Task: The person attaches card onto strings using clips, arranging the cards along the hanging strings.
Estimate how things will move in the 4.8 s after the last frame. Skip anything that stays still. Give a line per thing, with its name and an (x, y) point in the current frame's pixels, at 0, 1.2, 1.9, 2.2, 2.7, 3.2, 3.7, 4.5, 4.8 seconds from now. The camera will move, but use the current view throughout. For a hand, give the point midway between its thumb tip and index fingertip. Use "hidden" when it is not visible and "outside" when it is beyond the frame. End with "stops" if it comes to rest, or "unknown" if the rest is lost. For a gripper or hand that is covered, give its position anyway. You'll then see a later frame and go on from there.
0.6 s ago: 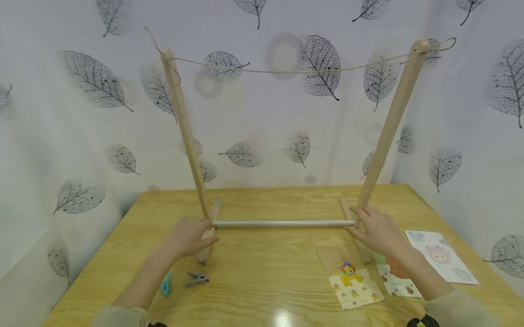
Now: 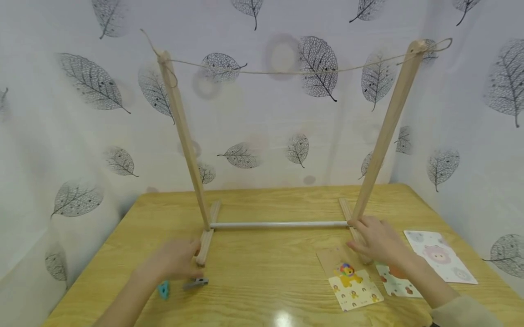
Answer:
gray clip: (197, 282) (200, 281) (201, 283) (205, 282) (211, 278) (213, 274) (215, 269) (219, 245) (215, 237)
brown and yellow lion card: (349, 276) (349, 277) (349, 277) (348, 277) (349, 276) (351, 275) (349, 272) (349, 261) (343, 256)
left hand: (199, 270) (189, 284) (191, 284) (194, 283) (201, 278) (205, 275) (208, 270) (216, 245) (213, 237)
right hand: (349, 234) (342, 254) (340, 257) (340, 259) (343, 257) (342, 256) (344, 252) (345, 237) (341, 233)

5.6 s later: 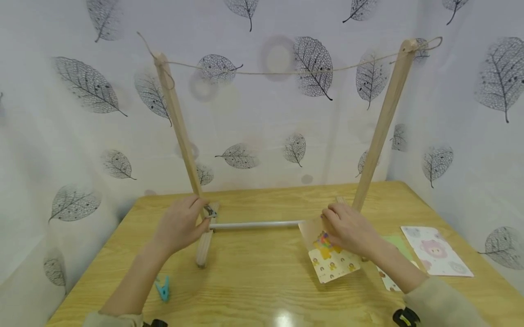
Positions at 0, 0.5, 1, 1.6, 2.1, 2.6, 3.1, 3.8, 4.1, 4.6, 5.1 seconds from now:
gray clip: (210, 213) (206, 197) (206, 189) (209, 177) (208, 164) (207, 147) (209, 133) (200, 111) (197, 105) (190, 86) (187, 73)
brown and yellow lion card: (328, 248) (317, 238) (311, 229) (306, 224) (301, 219) (293, 213) (289, 207) (277, 191) (275, 187) stops
left hand: (207, 212) (203, 196) (204, 190) (207, 178) (206, 162) (204, 145) (207, 130) (198, 107) (195, 99) (187, 81) (184, 68)
right hand: (325, 225) (314, 216) (312, 206) (307, 202) (304, 196) (297, 190) (295, 184) (282, 169) (280, 165) stops

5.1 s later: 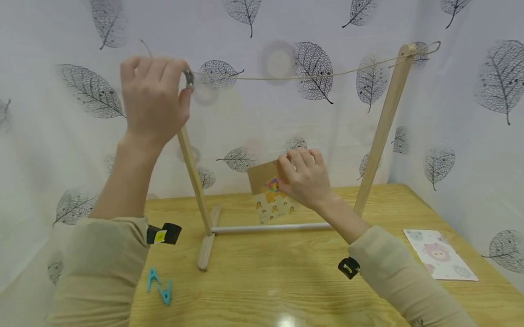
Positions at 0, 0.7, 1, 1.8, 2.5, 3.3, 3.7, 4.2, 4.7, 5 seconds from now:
gray clip: (189, 78) (191, 74) (193, 78) (197, 78) (195, 77) (198, 76) (200, 76) stops
brown and yellow lion card: (273, 190) (271, 190) (270, 189) (264, 177) (246, 150) (235, 137) (232, 132) (231, 126) (230, 123) (226, 119)
left hand: (186, 74) (187, 66) (190, 70) (196, 72) (193, 69) (196, 69) (198, 71) stops
right hand: (279, 168) (277, 166) (277, 167) (270, 153) (254, 126) (245, 106) (242, 101) (240, 97) (238, 92) (235, 90)

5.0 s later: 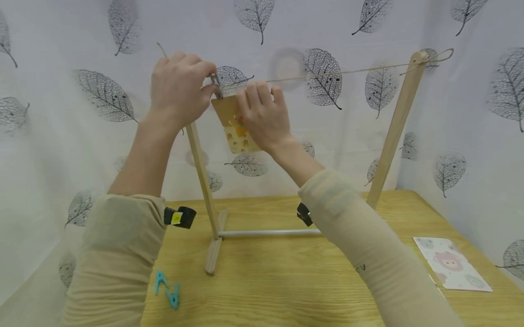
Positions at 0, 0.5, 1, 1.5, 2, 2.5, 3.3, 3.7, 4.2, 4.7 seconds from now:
brown and yellow lion card: (239, 124) (234, 121) (231, 120) (230, 123) (227, 130) stops
left hand: (214, 78) (214, 78) (213, 77) (210, 75) (213, 87) (213, 102) (212, 135) (222, 157) (218, 188) (208, 203)
right hand: (248, 95) (242, 91) (238, 90) (235, 97) (235, 108) (242, 117) (265, 144) (280, 166) (301, 192) (322, 204)

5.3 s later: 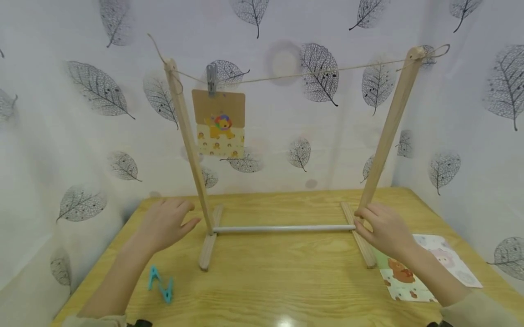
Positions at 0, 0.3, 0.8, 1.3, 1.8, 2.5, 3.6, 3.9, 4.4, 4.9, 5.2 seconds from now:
turquoise clip: (154, 275) (154, 275) (154, 275) (154, 275) (154, 275) (153, 276) (171, 249) (178, 242) (193, 241) (210, 242) (214, 241)
left hand: (195, 217) (187, 221) (169, 236) (153, 258) (159, 269) (160, 273) (168, 258) (174, 251) (192, 249) (210, 248) (214, 247)
right hand: (355, 219) (362, 224) (373, 232) (383, 234) (391, 239) (396, 244) (393, 245) (393, 250) stops

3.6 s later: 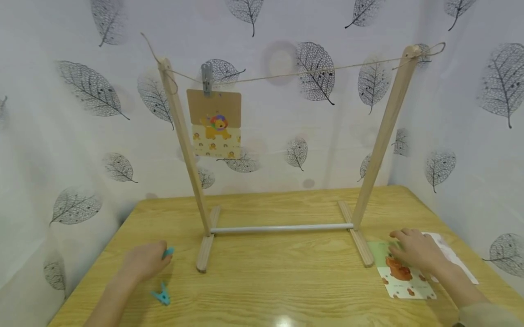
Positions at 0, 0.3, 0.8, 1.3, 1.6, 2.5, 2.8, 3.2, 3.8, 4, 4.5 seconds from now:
turquoise clip: (168, 253) (175, 247) (189, 245) (206, 247) (210, 246) (231, 234) (234, 231) (236, 227) (240, 227) (242, 226) (240, 223)
green and white bear card: (400, 270) (401, 269) (400, 268) (399, 268) (401, 268) (401, 265) (400, 263) (398, 257) (385, 250) (380, 250) (366, 240)
left hand: (166, 260) (171, 253) (189, 250) (207, 249) (211, 248) (225, 240) (227, 235) (232, 227) (237, 227) (238, 226) (238, 223)
right hand: (390, 243) (390, 248) (391, 248) (390, 250) (390, 250) (393, 244) (393, 242) (393, 231) (385, 227) (378, 226) (366, 215)

